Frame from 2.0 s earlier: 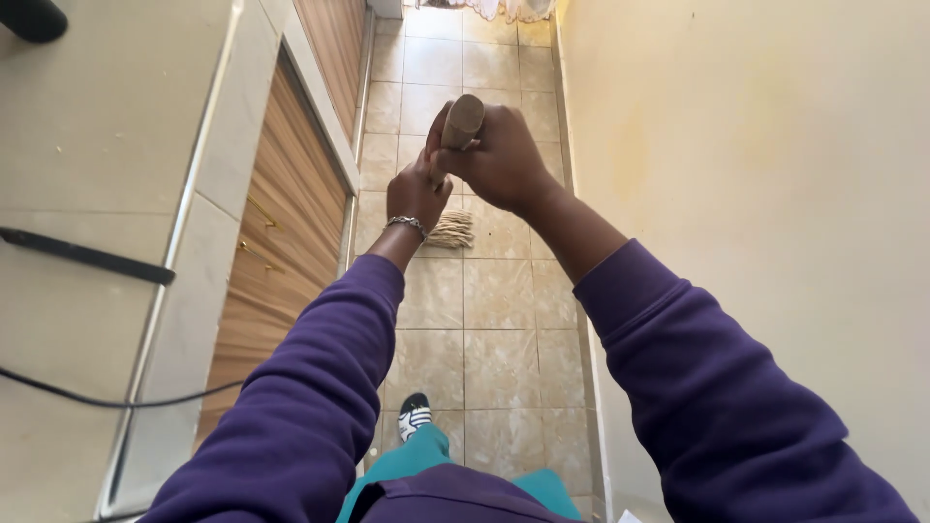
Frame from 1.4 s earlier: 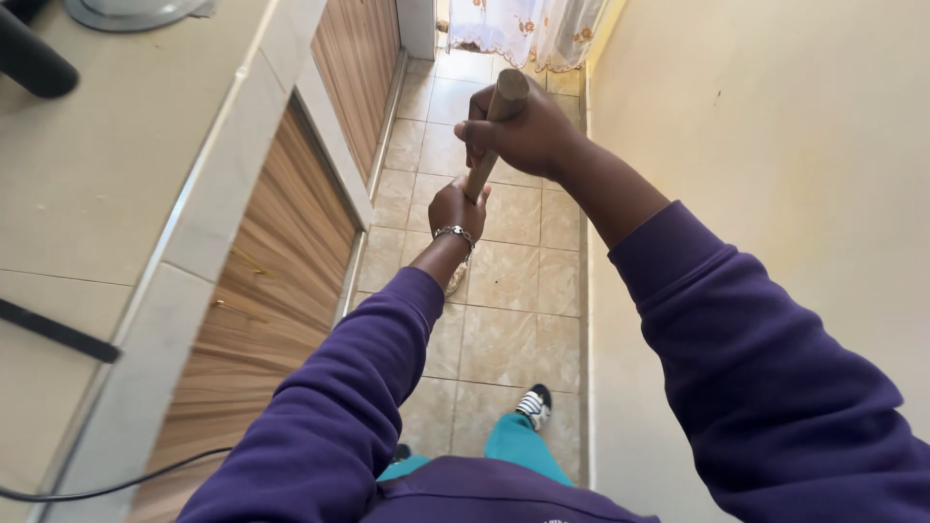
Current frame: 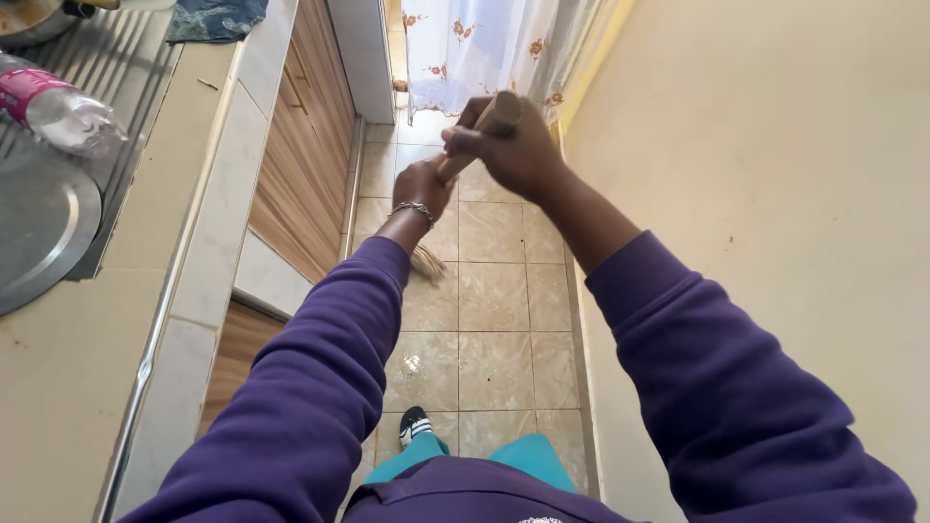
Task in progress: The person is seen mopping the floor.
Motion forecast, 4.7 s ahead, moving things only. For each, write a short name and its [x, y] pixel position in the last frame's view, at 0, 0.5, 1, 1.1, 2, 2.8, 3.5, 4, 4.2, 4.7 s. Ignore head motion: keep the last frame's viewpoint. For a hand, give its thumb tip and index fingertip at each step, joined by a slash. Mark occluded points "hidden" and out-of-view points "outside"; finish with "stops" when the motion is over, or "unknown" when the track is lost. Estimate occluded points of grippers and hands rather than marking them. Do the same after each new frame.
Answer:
wooden-handled string mop: [448, 169] [410, 172] [473, 155] [499, 159] [463, 136] [482, 137] [509, 146] [387, 171] [373, 186] [340, 191]
left hand: [456, 176]/[450, 160] [416, 185]/[397, 179] [473, 156]/[466, 167] [511, 158]/[504, 160] [475, 139]/[464, 141] [492, 137]/[480, 145] [527, 158]/[510, 168] [402, 174]/[389, 179] [394, 187]/[382, 188] [350, 183]/[342, 188]
right hand: [445, 132]/[458, 144] [386, 172]/[405, 172] [457, 158]/[473, 158] [483, 145]/[498, 145] [456, 82]/[466, 93] [475, 98]/[495, 108] [499, 77]/[508, 84] [375, 147]/[388, 152] [354, 164]/[371, 167] [318, 193]/[334, 188]

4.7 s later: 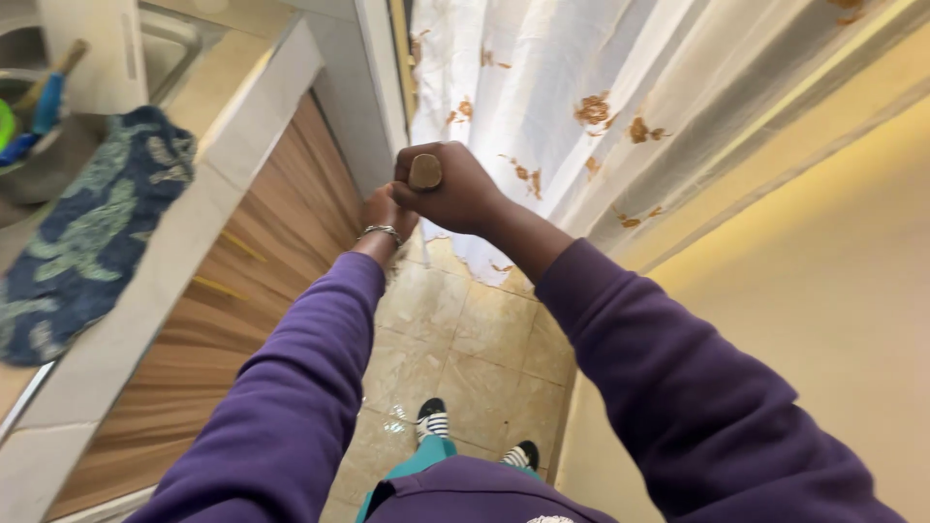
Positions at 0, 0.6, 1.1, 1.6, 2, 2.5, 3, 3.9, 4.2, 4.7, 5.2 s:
wooden-handled string mop: [408, 200] [465, 200] [535, 239] [535, 169] [482, 172] [547, 177] [625, 171] [476, 187] [461, 208] [482, 262] [419, 241]
left hand: [416, 198]/[408, 202] [492, 218]/[473, 223] [558, 244]/[556, 247] [557, 190]/[541, 200] [496, 184]/[480, 189] [566, 196]/[547, 201] [643, 205]/[621, 212] [489, 189]/[477, 196] [494, 214]/[471, 227] [523, 269]/[507, 278] [455, 251]/[441, 255]
right hand: [392, 194]/[406, 193] [436, 166]/[447, 172] [493, 183]/[510, 182] [526, 100]/[533, 112] [471, 122]/[481, 128] [540, 120]/[551, 120] [622, 94]/[631, 106] [461, 160]/[475, 161] [432, 159]/[443, 162] [434, 211]/[448, 223] [378, 210]/[392, 213]

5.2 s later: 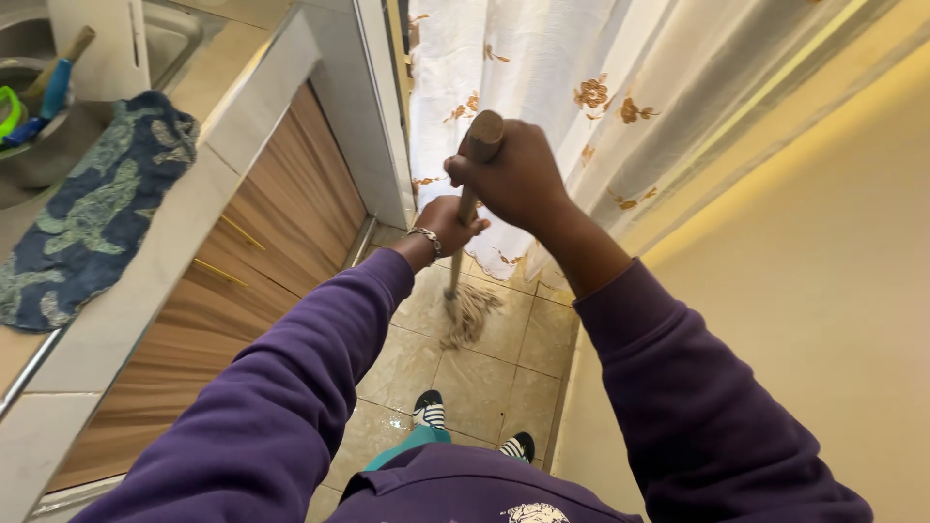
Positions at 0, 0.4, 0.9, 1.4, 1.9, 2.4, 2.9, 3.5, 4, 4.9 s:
wooden-handled string mop: [466, 208] [419, 216] [459, 187] [512, 185] [482, 237] [444, 206] [406, 213] [443, 214] [446, 224] [400, 207]
left hand: [489, 226]/[474, 230] [424, 222]/[416, 226] [483, 204]/[466, 210] [504, 204]/[493, 209] [512, 266]/[494, 278] [471, 221]/[455, 229] [423, 222]/[408, 229] [468, 227]/[451, 236] [486, 242]/[471, 254] [413, 232]/[403, 228]
right hand: [450, 163]/[460, 169] [408, 214]/[419, 211] [443, 149]/[456, 152] [484, 185]/[494, 184] [453, 176]/[464, 185] [413, 156]/[426, 157] [379, 183]/[402, 188] [407, 171]/[432, 183] [397, 175]/[416, 182] [365, 189]/[378, 193]

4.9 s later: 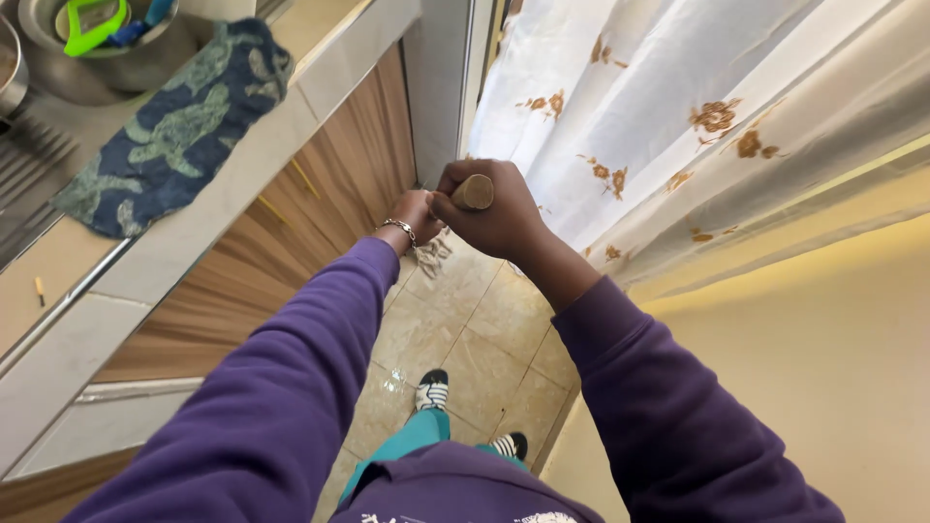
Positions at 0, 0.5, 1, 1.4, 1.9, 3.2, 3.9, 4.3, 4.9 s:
wooden-handled string mop: [448, 208] [449, 196] [458, 188] [464, 205] [455, 204] [474, 234] [565, 246] [564, 256] [569, 262]
left hand: [448, 227]/[437, 219] [476, 212]/[448, 229] [488, 190]/[471, 189] [474, 203]/[462, 210] [469, 204]/[460, 203] [483, 213]/[471, 220] [580, 267]/[583, 253] [590, 289]/[602, 270] [570, 284]/[540, 283]
right hand: [431, 202]/[443, 206] [445, 89]/[462, 103] [433, 151]/[448, 154] [441, 205]/[464, 202] [431, 196]/[448, 193] [455, 227]/[473, 227] [559, 234]/[573, 232] [549, 223]/[580, 230] [622, 227]/[632, 232]

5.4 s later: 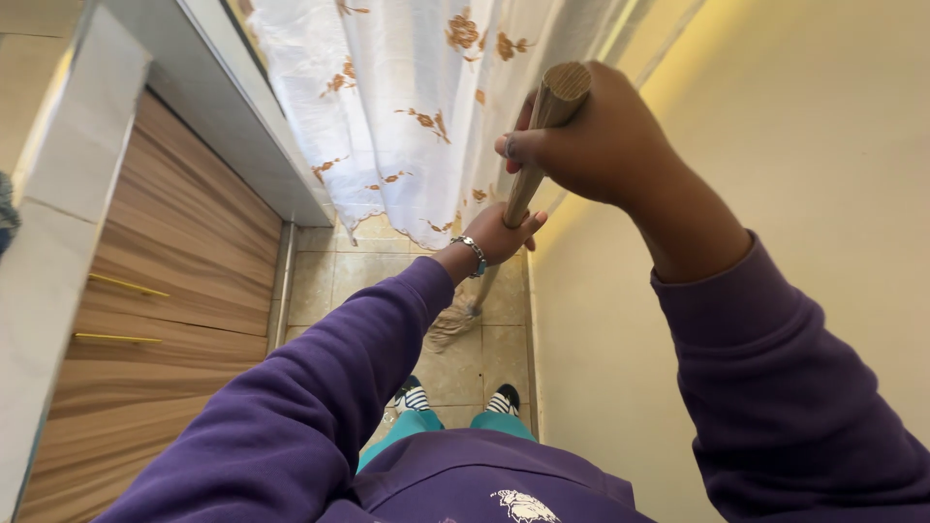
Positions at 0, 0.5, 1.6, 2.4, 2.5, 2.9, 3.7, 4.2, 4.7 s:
wooden-handled string mop: [516, 208] [578, 144] [540, 168] [561, 188] [564, 175] [570, 140] [553, 174] [554, 171] [530, 144]
left hand: [547, 218]/[529, 241] [609, 156]/[582, 187] [556, 186]/[553, 182] [571, 207]/[556, 229] [574, 190]/[561, 213] [588, 152]/[583, 133] [564, 207]/[548, 217] [564, 207]/[549, 214] [549, 164]/[524, 183]
right hand: [504, 144]/[525, 146] [560, 46]/[588, 25] [549, 114]/[564, 110] [573, 93]/[583, 92] [579, 86]/[591, 73] [586, 89]/[604, 84] [558, 87]/[575, 76] [566, 65]/[575, 78] [533, 57]/[546, 66]

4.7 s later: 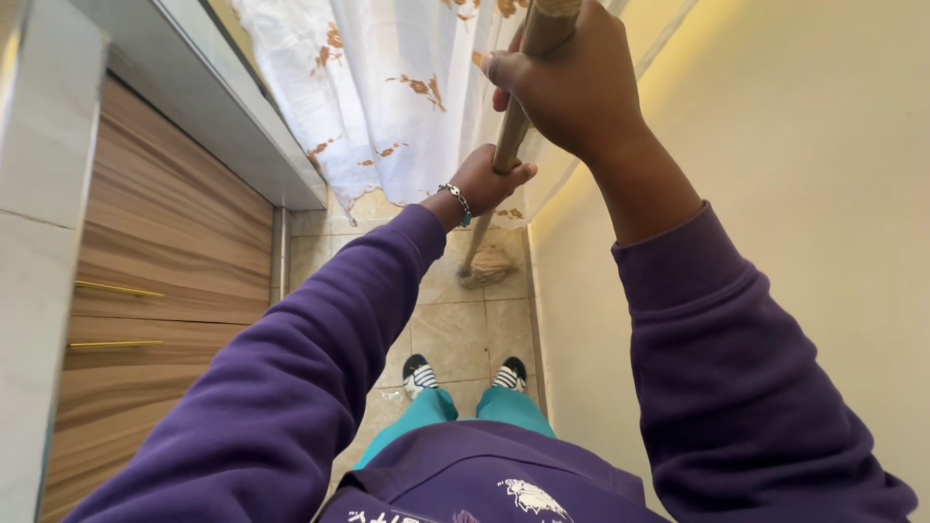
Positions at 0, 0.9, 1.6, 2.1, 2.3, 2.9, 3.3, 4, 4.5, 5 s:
wooden-handled string mop: [506, 155] [480, 146] [554, 234] [524, 253] [502, 259] [407, 331] [381, 344] [336, 336] [418, 285] [416, 280]
left hand: [535, 171]/[508, 191] [525, 153]/[485, 181] [584, 248]/[552, 260] [547, 257]/[518, 276] [524, 259]/[495, 275] [428, 314]/[412, 318] [403, 328]/[387, 336] [385, 310]/[374, 315] [478, 283]/[480, 290] [472, 278]/[459, 293]
right hand: [491, 65]/[509, 75] outside/[508, 35] [521, 176]/[551, 188] [540, 173]/[549, 177] [514, 190]/[525, 196] [387, 334]/[405, 326] [345, 348]/[373, 347] [241, 353]/[283, 348] [323, 285]/[356, 285] [330, 222]/[352, 227]

